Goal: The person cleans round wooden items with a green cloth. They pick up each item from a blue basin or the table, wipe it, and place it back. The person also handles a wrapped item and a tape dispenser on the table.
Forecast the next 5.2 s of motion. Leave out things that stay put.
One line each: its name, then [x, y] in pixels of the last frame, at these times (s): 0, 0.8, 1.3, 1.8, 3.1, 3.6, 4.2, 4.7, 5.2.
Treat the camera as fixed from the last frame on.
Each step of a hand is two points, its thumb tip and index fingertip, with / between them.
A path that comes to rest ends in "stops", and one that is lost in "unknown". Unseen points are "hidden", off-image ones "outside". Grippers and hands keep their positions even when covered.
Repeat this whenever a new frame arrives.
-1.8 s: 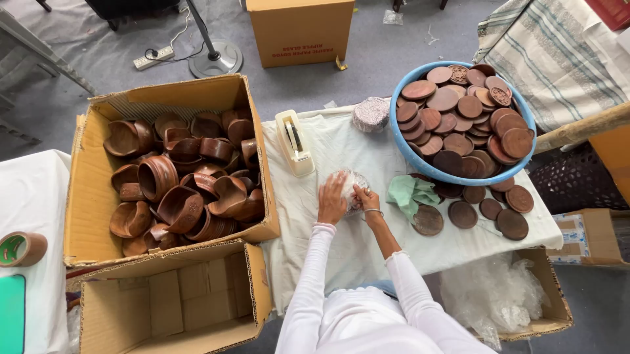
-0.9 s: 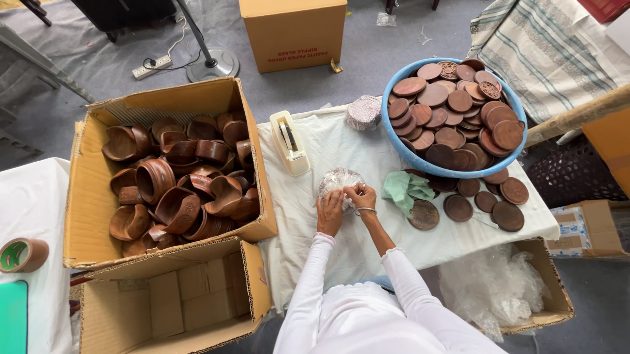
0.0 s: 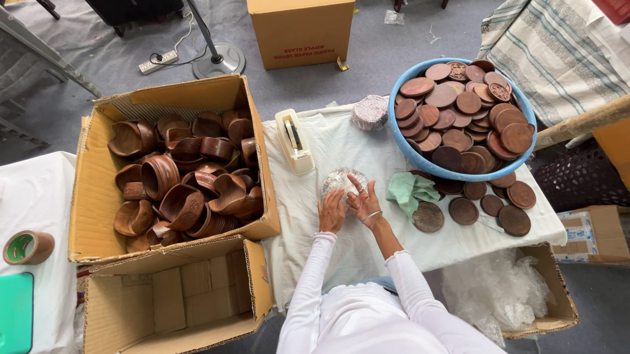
plastic-wrapped round bundle: [345, 188] [348, 188] [346, 191] [343, 195] [340, 203] stops
left hand: [341, 203]/[343, 188] [339, 193]/[340, 193] [344, 193]/[339, 185] [343, 197]/[345, 199] [360, 215]/[358, 205] [354, 216]/[360, 212] [354, 216]/[356, 211] [348, 211]/[353, 207] [328, 204]/[327, 203]
right hand: [374, 179]/[348, 174] [347, 195]/[340, 182] [344, 208]/[342, 182] [351, 203]/[343, 185] [362, 219]/[367, 190] [370, 217]/[363, 199] [365, 220]/[361, 203] [367, 219]/[363, 200] [343, 246]/[340, 204]

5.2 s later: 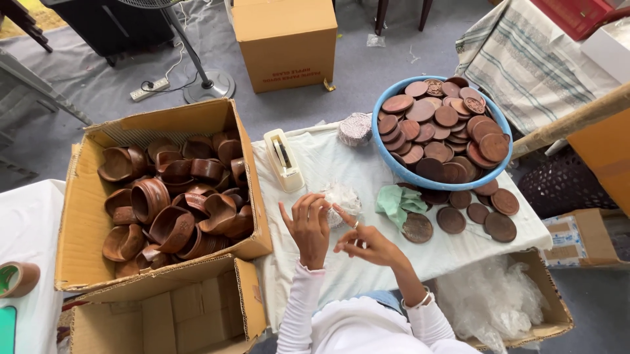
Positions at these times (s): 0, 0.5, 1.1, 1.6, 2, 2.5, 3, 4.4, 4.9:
plastic-wrapped round bundle: [339, 205] [339, 205] [339, 205] [339, 205] [344, 197] [345, 190] [344, 188] [346, 194] [340, 191]
left hand: [326, 204]/[325, 203] [298, 197]/[296, 196] [329, 205]/[318, 187] [334, 217]/[322, 195] [351, 230]/[339, 178] [361, 230]/[356, 191] [359, 223]/[351, 192] [355, 229]/[357, 196] [351, 225]/[349, 202]
right hand: [341, 244]/[337, 204] [353, 239]/[349, 238] [357, 193]/[330, 208] [342, 222]/[341, 226] [363, 234]/[360, 237] [384, 192]/[384, 198] [357, 198]/[358, 198] [365, 217]/[368, 212] [327, 167]/[328, 167]

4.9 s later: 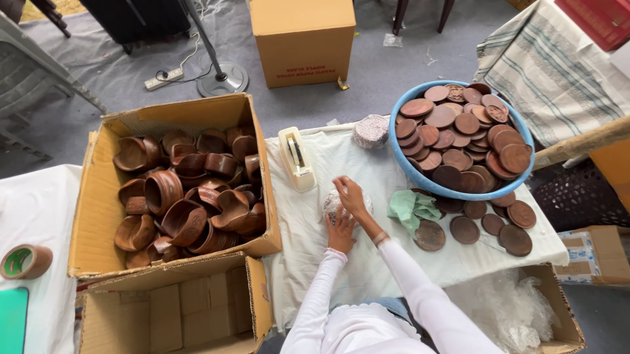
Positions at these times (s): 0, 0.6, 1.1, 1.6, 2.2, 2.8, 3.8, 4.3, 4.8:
plastic-wrapped round bundle: [346, 206] [344, 201] [342, 201] [342, 203] [345, 212] [350, 217] [361, 226] [374, 237] [377, 234]
left hand: [356, 239]/[355, 216] [357, 237]/[354, 215] [357, 224]/[359, 204] [354, 237]/[351, 223] [356, 243]/[361, 211] [357, 246]/[357, 211] [360, 248]/[359, 211] [357, 247]/[362, 217] [353, 245]/[351, 215]
right hand: [335, 180]/[336, 179] [298, 157]/[298, 164] [311, 179]/[311, 184] [311, 179]/[316, 184] [356, 187]/[359, 198] [366, 221]/[373, 237] [371, 222]/[375, 225] [379, 212]/[387, 213] [357, 216]/[358, 216]

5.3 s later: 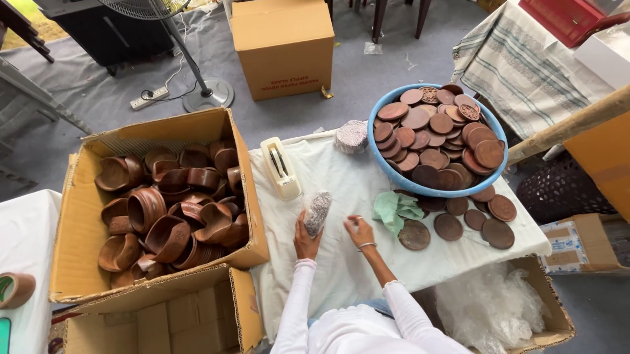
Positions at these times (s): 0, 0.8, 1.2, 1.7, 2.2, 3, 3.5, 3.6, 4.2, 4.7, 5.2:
plastic-wrapped round bundle: [317, 213] [319, 156] [313, 146] stops
green cloth: [396, 209] [396, 209] [396, 209] [396, 209] [396, 209] [396, 209] [397, 209] [394, 215] [330, 235] [335, 229] [330, 228]
curved wooden coaster holder: [214, 223] [214, 223] [214, 223] [214, 223] [214, 223] [245, 170] [336, 225] [335, 226] [326, 224] stops
left hand: [322, 225]/[302, 209] [313, 163]/[308, 165] [308, 152]/[307, 155] [325, 167]/[308, 168] [340, 247]/[340, 225] [258, 173]/[255, 176] [338, 233]/[334, 232] [339, 237]/[335, 233] [326, 231]/[332, 230] [339, 236]/[333, 231] [339, 238]/[331, 228]
right hand: [344, 222]/[349, 217] [339, 232]/[343, 218] [340, 231]/[343, 216] [341, 231]/[345, 216] [359, 219]/[365, 205] [369, 225]/[375, 212] [375, 216]/[377, 206] [371, 213]/[377, 198] [322, 235]/[323, 223] [331, 211]/[326, 217] [321, 210]/[323, 212]

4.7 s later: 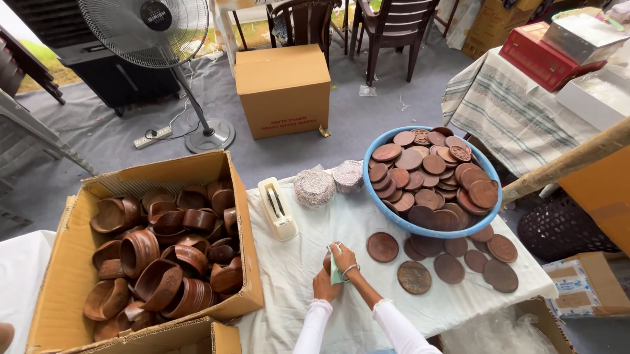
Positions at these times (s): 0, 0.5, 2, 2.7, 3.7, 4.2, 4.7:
green cloth: [337, 265] [332, 265] [320, 244] [312, 251] [333, 250] [333, 252] [322, 253]
curved wooden coaster holder: [332, 262] [330, 266] [321, 240] [313, 244] [336, 247] [332, 251] [327, 257]
left hand: [341, 273]/[335, 268] [341, 275]/[333, 264] [329, 262]/[321, 260] [331, 268]/[324, 262] [337, 265]/[332, 259] [329, 253]/[326, 257] [332, 263]/[326, 259]
right hand: [332, 247]/[327, 253] [322, 246]/[324, 248] [309, 238]/[311, 237] [309, 243]/[312, 238] [322, 237]/[325, 246] [325, 238]/[325, 233] [310, 238]/[314, 237]

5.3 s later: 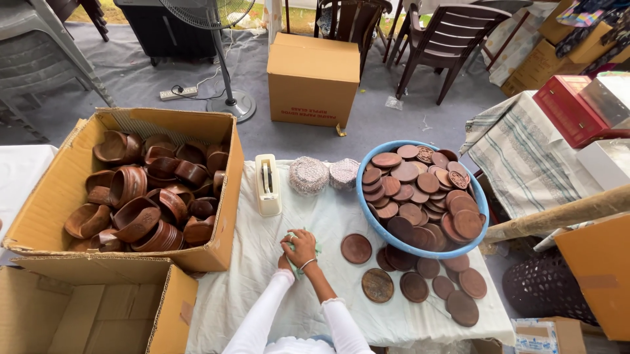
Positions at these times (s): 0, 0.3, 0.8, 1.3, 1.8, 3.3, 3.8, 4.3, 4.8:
green cloth: [297, 252] [299, 246] [295, 252] [300, 251] [302, 251] [300, 247] [309, 231] [293, 252] [289, 254]
left hand: [305, 250]/[300, 243] [305, 259]/[299, 252] [308, 265]/[298, 254] [297, 247]/[295, 250] [304, 265]/[301, 258] [293, 234]/[302, 244] [284, 231]/[305, 228] [288, 235]/[303, 237] [284, 235]/[300, 232]
right hand: [282, 244]/[281, 241] [293, 226]/[297, 228] [280, 240]/[282, 238] [305, 229]/[299, 228] [298, 229]/[293, 233] [293, 231]/[296, 222] [312, 235]/[312, 222] [285, 249]/[286, 235] [288, 249]/[290, 230]

